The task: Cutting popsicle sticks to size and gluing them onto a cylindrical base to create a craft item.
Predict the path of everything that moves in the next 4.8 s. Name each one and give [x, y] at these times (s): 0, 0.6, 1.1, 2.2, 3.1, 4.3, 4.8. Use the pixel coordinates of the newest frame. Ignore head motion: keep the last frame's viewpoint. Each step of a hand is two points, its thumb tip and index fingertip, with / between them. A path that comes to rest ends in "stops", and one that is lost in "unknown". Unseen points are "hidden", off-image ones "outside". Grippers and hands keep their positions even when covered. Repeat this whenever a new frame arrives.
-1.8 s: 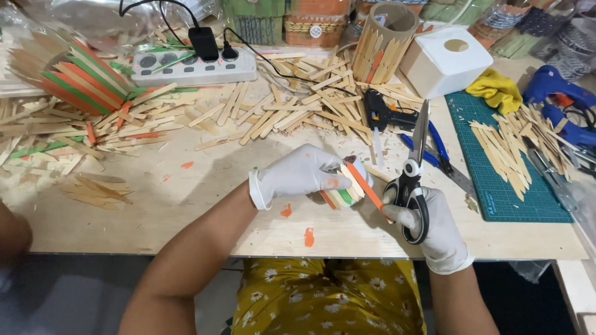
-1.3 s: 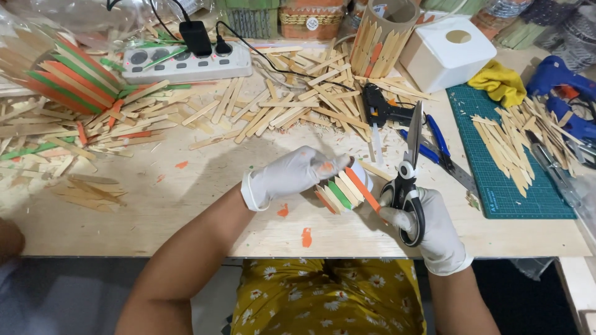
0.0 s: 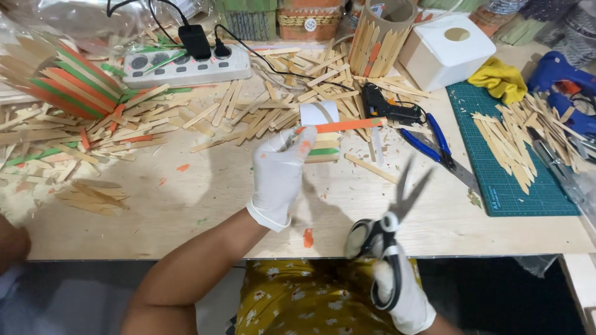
black and white scissors: [389, 223] [356, 191] [356, 189] [395, 195] [382, 199] [391, 198] [386, 193]
orange popsicle stick: [341, 126] [351, 143] [352, 148] [408, 155] [387, 157] [379, 152] [384, 167]
left hand: [312, 134]/[313, 130] [324, 150]/[322, 142] [327, 154]/[303, 183] [363, 151]/[357, 130] [368, 164]/[367, 185] [373, 157]/[341, 177] [377, 176]/[381, 164]
right hand: [381, 267]/[352, 248] [347, 223]/[342, 237] [349, 226]/[339, 239] [377, 220]/[376, 229] [379, 233]/[381, 239] [384, 236]/[366, 230] [383, 234]/[362, 224]

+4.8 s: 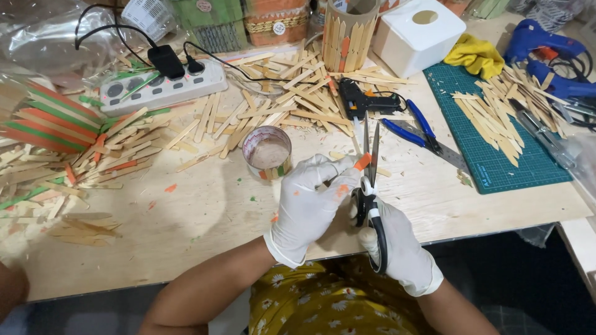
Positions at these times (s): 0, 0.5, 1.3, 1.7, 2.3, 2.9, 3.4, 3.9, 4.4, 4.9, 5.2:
black and white scissors: [369, 189] [369, 191] [440, 165] [473, 162] [362, 185] [353, 189] [352, 191] [356, 187] [424, 164] [462, 170] [462, 170]
orange popsicle stick: [360, 164] [360, 167] [373, 180] [378, 193] [344, 155] [346, 159] [346, 159] [347, 160] [348, 162] [366, 170] [364, 165]
left hand: [355, 174]/[357, 161] [347, 183]/[350, 163] [366, 185]/[366, 178] [384, 195]/[380, 174] [341, 167]/[340, 158] [341, 173]/[344, 165] [343, 174]/[341, 163] [344, 173]/[347, 175] [345, 166]/[354, 157] [361, 174]/[368, 163] [330, 142]/[369, 166]
right hand: [368, 231]/[351, 221] [369, 235]/[355, 226] [384, 193]/[378, 196] [387, 184]/[391, 180] [350, 221]/[349, 216] [363, 231]/[354, 227] [354, 227]/[354, 224] [349, 222]/[357, 229] [429, 189]/[449, 174] [378, 179]/[381, 157] [361, 170]/[370, 164]

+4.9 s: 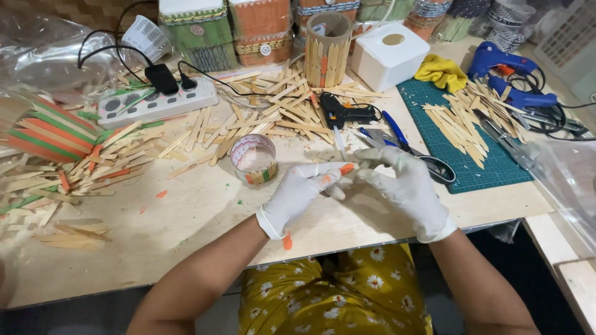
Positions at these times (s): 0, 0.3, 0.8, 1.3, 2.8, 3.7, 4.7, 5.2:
orange popsicle stick: [345, 169] [343, 164] [342, 173] [350, 161] [326, 128] [320, 133] stops
black hot glue gun: [341, 112] [341, 112] [341, 112] [341, 112] [355, 98] [360, 121] [354, 119] [349, 123]
left hand: [340, 173]/[347, 164] [310, 143]/[348, 166] [334, 160]/[337, 160] [336, 170]/[336, 160] [314, 139]/[314, 140] [313, 143]/[311, 146] stops
right hand: [356, 177]/[358, 157] [340, 169]/[347, 164] [358, 188]/[365, 184] [361, 164]/[366, 164] [362, 114]/[357, 91] [361, 129]/[366, 132] [349, 129]/[355, 131] [343, 134]/[351, 129]

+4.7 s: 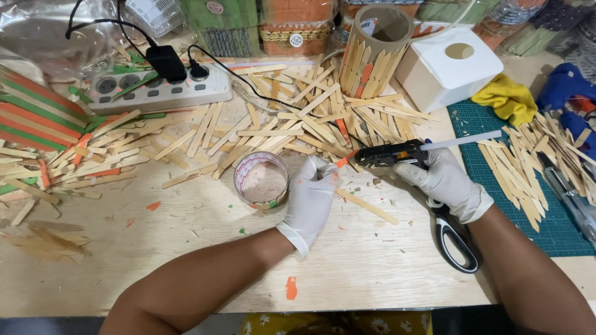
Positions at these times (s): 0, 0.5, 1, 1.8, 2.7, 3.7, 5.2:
orange popsicle stick: [344, 161] [343, 162] [342, 158] [360, 172] [402, 160] [369, 175] [339, 183]
tape roll base with glued sticks: [262, 181] [262, 181] [262, 181] [262, 181] [262, 181] [331, 176] [328, 177]
black hot glue gun: [392, 154] [386, 160] [398, 135] [380, 131] stops
left hand: [338, 173]/[334, 176] [337, 173]/[333, 177] [331, 172]/[328, 174] [348, 188]/[350, 191] [358, 197]/[365, 203] [349, 206]/[339, 178] [334, 205]/[335, 187]
right hand: [384, 166]/[390, 167] [376, 172]/[386, 166] [396, 153]/[401, 136] [374, 180]/[378, 175] [393, 167]/[393, 164] [369, 190]/[377, 179] [347, 194]/[352, 187]

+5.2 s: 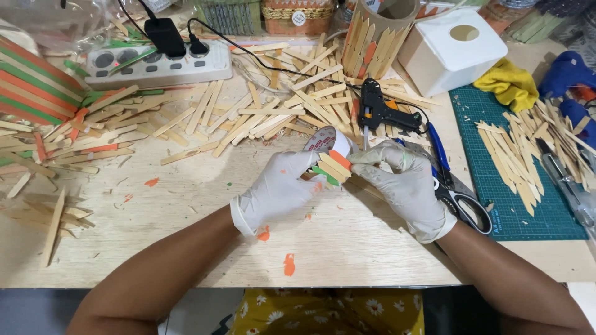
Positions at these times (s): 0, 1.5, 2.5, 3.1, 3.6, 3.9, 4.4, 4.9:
left hand: [334, 181]/[335, 164] [338, 181]/[336, 170] [340, 187]/[329, 181] [338, 185]/[330, 179] [335, 188]/[330, 183] [341, 181]/[327, 175] [342, 186]/[342, 168] [333, 175]/[331, 165]
right hand: [347, 169]/[352, 163] [342, 169]/[350, 160] [340, 170]/[349, 160] [347, 171]/[345, 158] [358, 168]/[345, 157] [366, 146]/[368, 130] [350, 154]/[347, 164] [342, 168]/[348, 170]

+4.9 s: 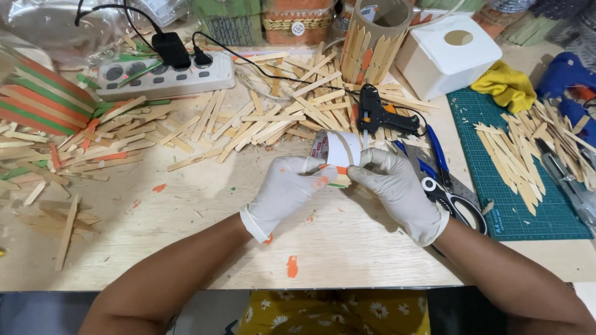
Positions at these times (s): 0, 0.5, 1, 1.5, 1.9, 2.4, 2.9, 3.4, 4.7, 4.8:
orange popsicle stick: [337, 169] [336, 170] [350, 144] [319, 145] [306, 171] hidden hidden hidden hidden hidden
tape roll base with glued sticks: [336, 157] [337, 157] [342, 145] [298, 145] [289, 155] stops
left hand: [333, 176]/[330, 167] [339, 174]/[335, 165] [337, 169]/[327, 136] [298, 167]/[298, 154] [282, 184]/[286, 167] [254, 109]/[258, 100] [247, 108]/[256, 99] [243, 107]/[248, 96] [232, 105]/[246, 79] [239, 101]/[243, 86]
right hand: [341, 169]/[346, 170] [339, 170]/[346, 170] [360, 150]/[357, 156] [370, 144]/[348, 153] [363, 143]/[349, 155] [424, 112]/[445, 144] [487, 131]/[483, 126] [516, 134]/[514, 130] [484, 133]/[489, 157] [478, 142]/[479, 146]

